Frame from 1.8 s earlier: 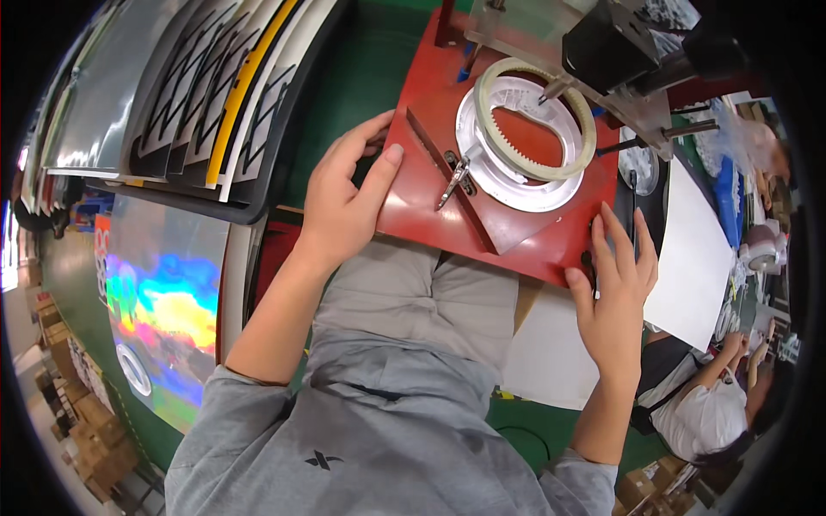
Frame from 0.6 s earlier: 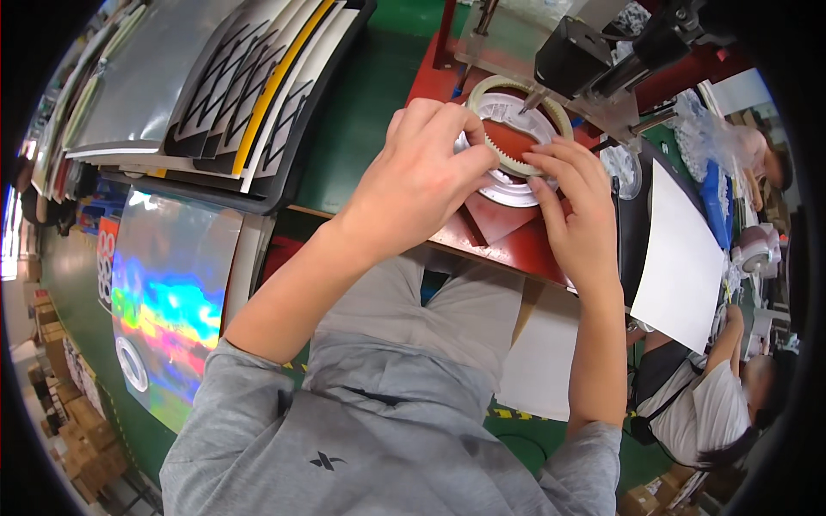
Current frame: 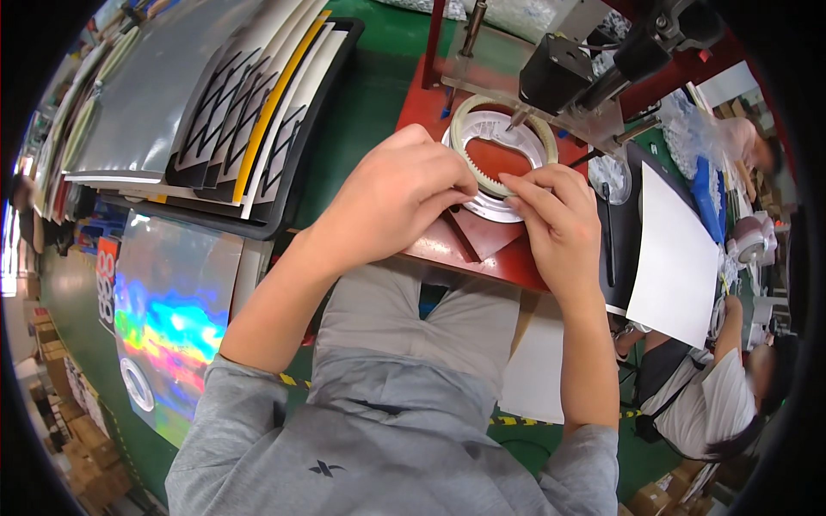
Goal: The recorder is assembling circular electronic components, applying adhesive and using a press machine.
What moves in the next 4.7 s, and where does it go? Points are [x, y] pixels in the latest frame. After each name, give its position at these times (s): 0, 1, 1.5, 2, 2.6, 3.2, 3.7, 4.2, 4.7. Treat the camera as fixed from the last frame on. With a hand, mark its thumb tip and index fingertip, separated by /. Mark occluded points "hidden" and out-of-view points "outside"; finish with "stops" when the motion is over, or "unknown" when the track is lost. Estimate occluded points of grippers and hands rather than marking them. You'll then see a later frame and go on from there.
translucent toothed ring with strap and metal clip: [503, 144] [501, 148] [503, 149] [502, 160] [501, 161] [501, 158] [502, 160] [500, 162] [495, 164]
left hand: [459, 197]/[464, 188] [445, 208]/[458, 191] [441, 222]/[463, 191] [437, 212]/[452, 178] [460, 152]/[463, 132] [459, 152]/[460, 135] [464, 154]/[455, 128] [463, 147]/[464, 122] [460, 135]/[472, 121]
right hand: [515, 202]/[510, 180] [509, 199]/[507, 176] [511, 203]/[505, 181] [493, 212]/[492, 190] [488, 210]/[486, 189] [485, 212]/[559, 157] [545, 172]/[565, 151] [547, 168]/[561, 138] [546, 161]/[534, 128]

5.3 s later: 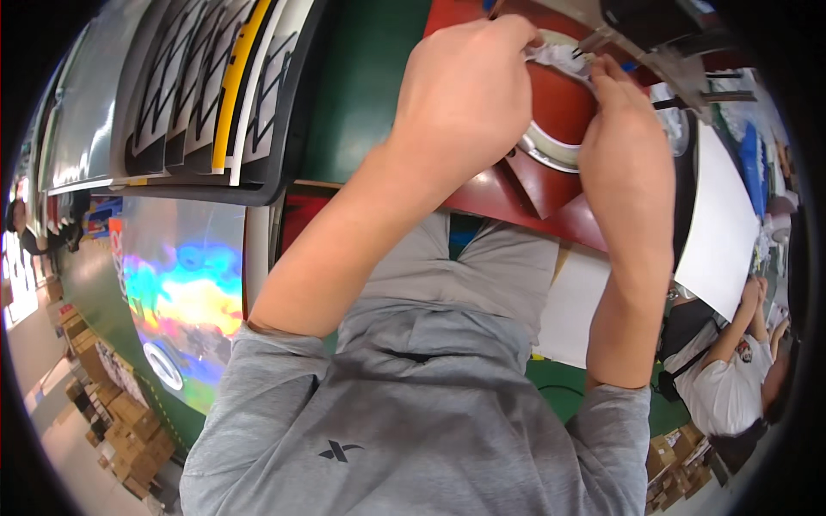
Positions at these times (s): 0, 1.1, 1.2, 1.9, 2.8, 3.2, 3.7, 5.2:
translucent toothed ring with strap and metal clip: [555, 97] [557, 130] [557, 139] [690, 240] [725, 241] [734, 242] stops
white circular plastic housing: [554, 103] [558, 134] [557, 144] [687, 240] [723, 242] [734, 243] stops
white circular plastic housing: [163, 365] [163, 365] [163, 365] [163, 365] [165, 356] [149, 316] [543, 99] [551, 98]
left hand: [513, 55]/[524, 42] [537, 151]/[531, 123] [535, 179]/[529, 142] [575, 312]/[584, 288] [165, 337]/[158, 343] [137, 321]/[131, 300] [545, 182]/[574, 151] [238, 320]/[148, 363]

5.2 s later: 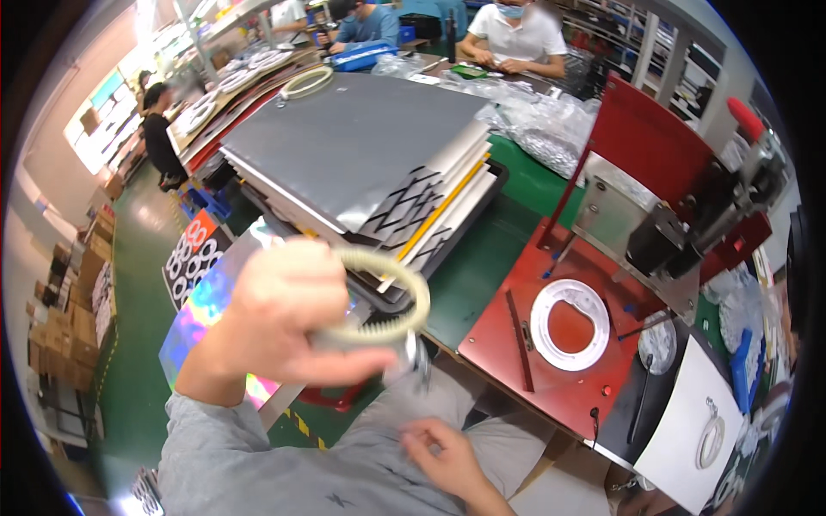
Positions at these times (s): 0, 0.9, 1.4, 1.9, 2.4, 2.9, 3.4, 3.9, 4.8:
translucent toothed ring with strap and metal clip: [361, 297] [469, 408] [533, 436] [566, 430] [548, 400] [538, 427] [563, 425] [545, 432] [546, 454]
black adhesive brush: [640, 400] [640, 400] [640, 400] [640, 400] [640, 391] [655, 418] [599, 443] [564, 427] [561, 492]
left hand: [381, 347]/[311, 324] [455, 386]/[445, 385] [467, 427]/[489, 409] [489, 425]/[508, 402] [484, 385]/[501, 369] [475, 390]/[499, 374] [490, 385]/[526, 377] [476, 386]/[516, 378] [484, 447]/[517, 439]
right hand: [406, 441]/[402, 430] [471, 435]/[459, 459] [592, 446]/[551, 470] [622, 435]/[582, 455] [635, 407]/[642, 409] [654, 433]/[647, 425] [605, 464]/[612, 449] [584, 453]/[594, 435] [587, 505]/[602, 490]

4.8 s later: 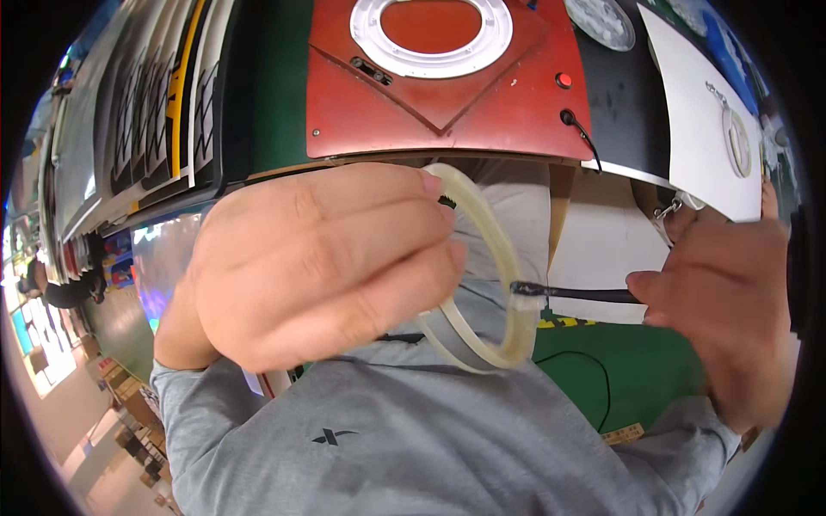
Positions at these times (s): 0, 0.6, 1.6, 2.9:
translucent toothed ring with strap and metal clip: [472, 268] [445, 263] [442, 248] [470, 46]
black adhesive brush: [587, 295] [591, 232] [667, 110] [625, 70]
left hand: [407, 272]/[432, 239] [361, 260]/[374, 221] [370, 262]/[386, 233] [410, 54]/[386, 49]
right hand: [648, 312]/[665, 273] [670, 264]/[665, 229] [693, 162]/[671, 140] [427, 110]/[438, 70]

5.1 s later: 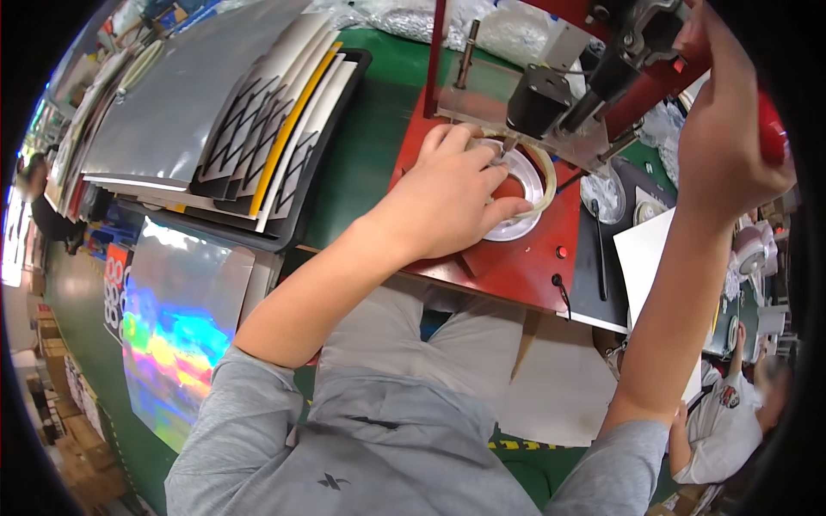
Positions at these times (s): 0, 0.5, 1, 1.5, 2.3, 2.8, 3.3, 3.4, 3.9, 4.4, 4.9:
translucent toothed ring with strap and metal clip: [511, 174] [502, 171] [502, 171] [502, 171] [502, 171] [502, 171] [502, 171] [498, 170] stops
holographic sheet with white back: [183, 322] [183, 322] [176, 349] [136, 320] [556, 457] [568, 426] [527, 373] stops
press lever with red handle: hidden [741, 98] [705, 68] [705, 68] hidden hidden hidden hidden hidden hidden hidden
left hand: [513, 206]/[504, 172] [304, 282]/[294, 274] [231, 361]/[209, 328] unknown

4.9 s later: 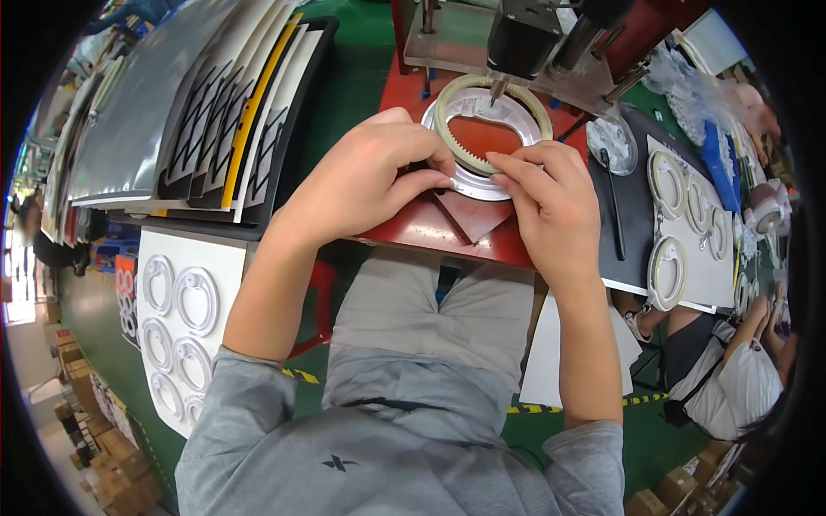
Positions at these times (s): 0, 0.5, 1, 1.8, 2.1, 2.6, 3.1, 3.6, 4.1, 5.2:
white circular plastic housing: [484, 144] [484, 144] [484, 144] [484, 144] [484, 144] [484, 144] [484, 144] [484, 144] [483, 144] [563, 257]
translucent toothed ring with strap and metal clip: [493, 125] [495, 128] [497, 127] [487, 139] [490, 134] [489, 145] [494, 148] [488, 147] [487, 140] [561, 257]
left hand: [441, 180]/[440, 169] [440, 188]/[443, 181] [435, 202]/[449, 172] [425, 172]/[425, 150] [446, 129]/[448, 108] [441, 126]/[452, 113] [449, 134]/[457, 117] [457, 134]/[436, 111] [452, 132]/[427, 117] [515, 335]/[529, 283]
right hand: [502, 181]/[499, 160] [504, 183]/[500, 160] [508, 186]/[501, 161] [480, 192]/[474, 170] [486, 187]/[477, 167] [500, 166]/[525, 115] [481, 160]/[529, 110] unknown

